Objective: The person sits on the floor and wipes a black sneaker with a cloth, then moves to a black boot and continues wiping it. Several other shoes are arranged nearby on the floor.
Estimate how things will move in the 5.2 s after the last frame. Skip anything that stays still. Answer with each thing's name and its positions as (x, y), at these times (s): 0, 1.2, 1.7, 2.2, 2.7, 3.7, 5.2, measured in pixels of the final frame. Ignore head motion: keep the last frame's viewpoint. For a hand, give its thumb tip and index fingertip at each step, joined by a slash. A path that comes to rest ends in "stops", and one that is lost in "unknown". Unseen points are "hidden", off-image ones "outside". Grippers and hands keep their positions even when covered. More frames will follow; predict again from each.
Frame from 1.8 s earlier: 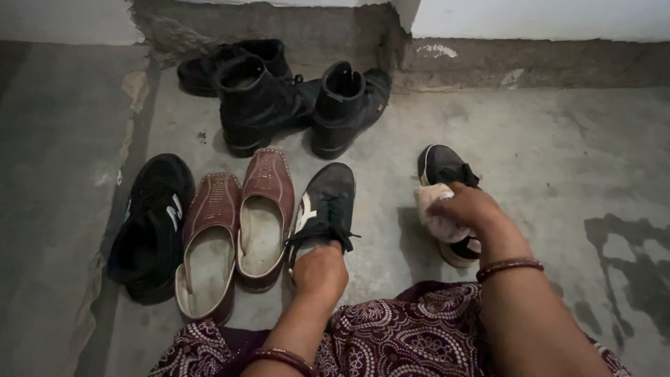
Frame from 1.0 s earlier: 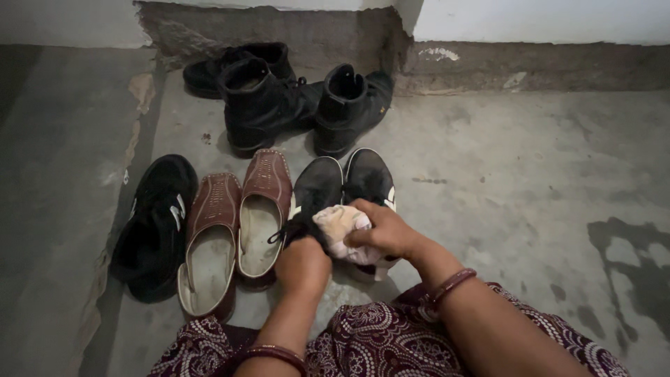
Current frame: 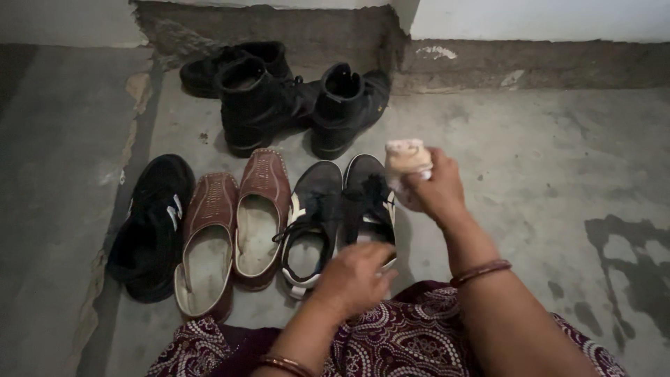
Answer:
pale pink cloth: (407, 168) (368, 188) (327, 232) (324, 251) (335, 181) (349, 174) (374, 172)
black sneaker with white stripes: (367, 209) (346, 252) (320, 257) (325, 262) (324, 248) (328, 238) (324, 209)
left hand: (394, 272)/(391, 250) (357, 269)/(347, 262) (316, 271)/(300, 244) (328, 269)/(311, 252) (321, 266)/(310, 238) (322, 265)/(311, 253) (353, 214)/(342, 251)
right hand: (405, 178)/(415, 152) (377, 210)/(387, 172) (342, 254)/(347, 213) (341, 273)/(340, 236) (349, 198)/(348, 165) (358, 196)/(362, 159) (374, 189)/(389, 160)

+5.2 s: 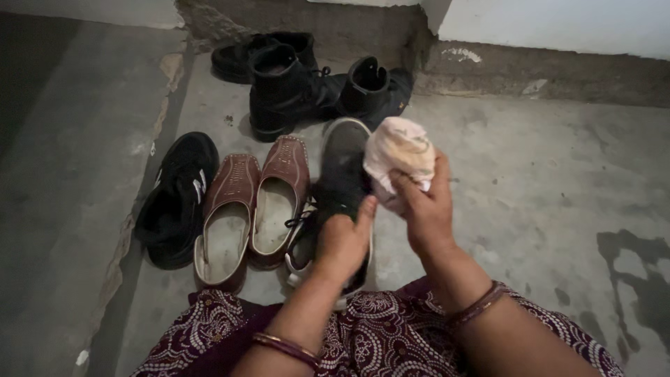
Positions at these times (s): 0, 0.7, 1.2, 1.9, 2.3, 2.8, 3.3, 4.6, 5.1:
pale pink cloth: (399, 159) (371, 158) (310, 212) (398, 155) (405, 147) (357, 171) (320, 225) (341, 180) (356, 164)
black sneaker with white stripes: (344, 194) (332, 222) (348, 221) (340, 218) (346, 212) (340, 202) (320, 198) (333, 229) (338, 203)
left hand: (374, 200)/(358, 236) (380, 244)/(371, 252) (382, 239)/(364, 231) (382, 242)/(367, 252) (391, 227)/(359, 246) (322, 169)/(344, 173) (265, 169)/(316, 187) (297, 166)/(333, 171) (371, 210)/(346, 229)
right hand: (398, 175)/(414, 149) (384, 184)/(390, 146) (325, 241)/(324, 193) (404, 176)/(414, 141) (405, 167)/(423, 134) (366, 198)/(378, 160) (343, 251)/(330, 208) (350, 200)/(358, 161) (374, 191)/(378, 152)

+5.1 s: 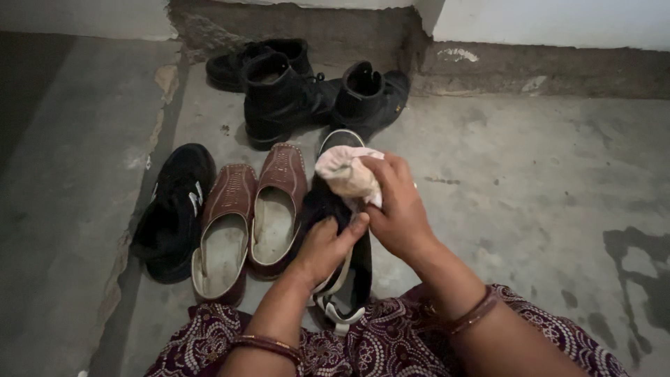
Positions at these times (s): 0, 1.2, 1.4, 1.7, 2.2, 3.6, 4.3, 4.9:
pale pink cloth: (349, 174) (315, 213) (361, 176) (324, 205) (372, 168) (291, 233) (294, 229) (393, 158)
black sneaker with white stripes: (333, 213) (348, 213) (336, 230) (336, 231) (334, 231) (353, 211) (355, 211) (340, 223)
left hand: (366, 219)/(343, 238) (397, 267)/(379, 222) (395, 282)/(365, 265) (394, 278)/(369, 240) (393, 280)/(360, 266) (370, 249)/(362, 221) (357, 231)/(346, 210) (389, 273)/(359, 261)
right hand: (368, 200)/(370, 161) (344, 236)/(319, 200) (381, 198)/(367, 162) (354, 230)/(326, 191) (387, 192)/(378, 156) (323, 256)/(295, 223) (322, 249)/(300, 221) (405, 182)/(407, 145)

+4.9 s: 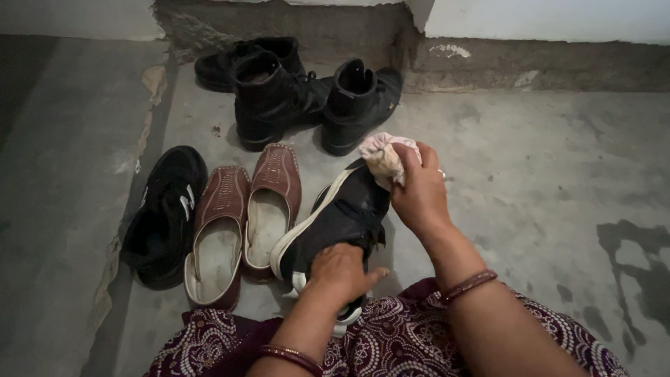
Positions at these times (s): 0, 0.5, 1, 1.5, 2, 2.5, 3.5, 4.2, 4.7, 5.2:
pale pink cloth: (386, 158) (391, 156) (380, 166) (326, 190) (367, 162) (295, 216) (353, 172) (296, 215) (352, 171) (355, 166)
left hand: (385, 274)/(354, 263) (380, 241)/(350, 253) (372, 252)/(356, 259) (368, 256)/(359, 259) (355, 257)/(353, 263) (354, 241)/(346, 239) (360, 264)/(357, 268) (360, 246)/(352, 240) (357, 267)/(352, 269) (375, 262)/(360, 265)
right hand: (400, 182)/(400, 145) (390, 175)/(406, 143) (390, 184)/(391, 151) (341, 208)/(332, 177) (368, 187)/(381, 150) (312, 233)/(303, 202) (359, 191)/(358, 159) (313, 236)/(301, 204) (357, 193)/(363, 155) (360, 192)/(363, 156)

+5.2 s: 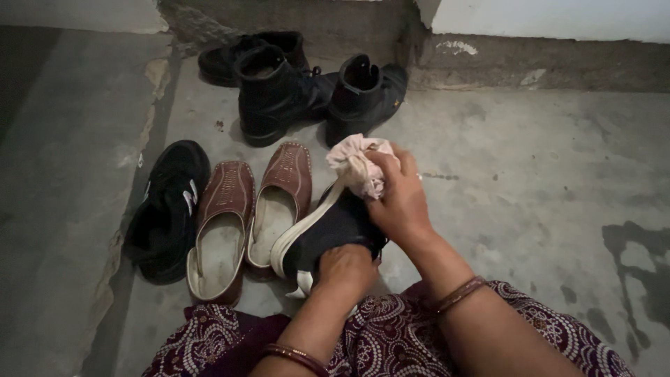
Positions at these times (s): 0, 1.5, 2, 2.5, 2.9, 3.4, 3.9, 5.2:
pale pink cloth: (360, 163) (357, 224) (351, 221) (303, 178) (312, 186) (315, 185) (349, 194) (347, 197)
black sneaker with white stripes: (329, 228) (336, 201) (336, 201) (344, 210) (346, 211) (349, 212) (344, 217) (346, 219)
left hand: (378, 261)/(363, 263) (373, 261)/(373, 209) (365, 229)/(364, 203) (310, 183)/(303, 164) (322, 184)/(306, 170) (302, 177)/(313, 167) (351, 221)/(328, 180) (351, 215)/(329, 182)
right hand: (365, 190)/(369, 153) (364, 244)/(360, 217) (386, 167)/(368, 169) (320, 236)/(321, 206) (329, 248)/(323, 247) (353, 200)/(327, 196) (364, 201)/(351, 200) (358, 221)/(353, 200)

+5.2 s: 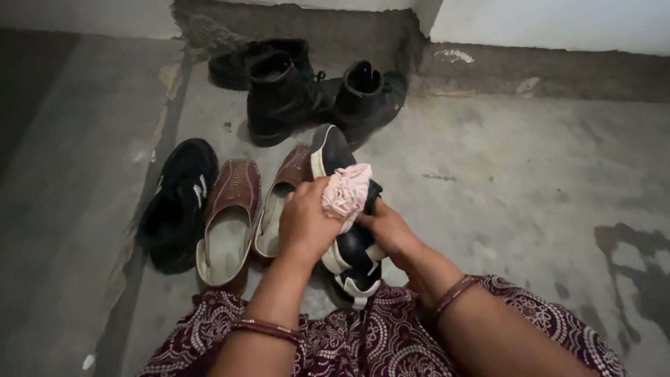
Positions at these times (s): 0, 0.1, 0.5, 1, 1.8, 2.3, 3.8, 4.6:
pale pink cloth: (347, 193) (351, 202) (345, 201) (332, 176) (308, 167) (310, 173) (301, 167) (338, 186)
black sneaker with white stripes: (345, 213) (347, 215) (344, 209) (343, 203) (331, 197) (320, 195) stops
left hand: (350, 209)/(330, 178) (357, 220)/(335, 187) (343, 218)/(330, 191) (324, 199)/(315, 160) (307, 186)/(296, 155) (305, 197)/(300, 158) (301, 189)/(298, 156) (335, 212)/(334, 181)
right hand: (356, 216)/(352, 198) (360, 216)/(356, 199) (353, 222)/(349, 205) (349, 216)/(347, 205) (335, 230)/(353, 225) (322, 258)/(331, 241) (325, 281)/(327, 266) (293, 282)/(275, 255)

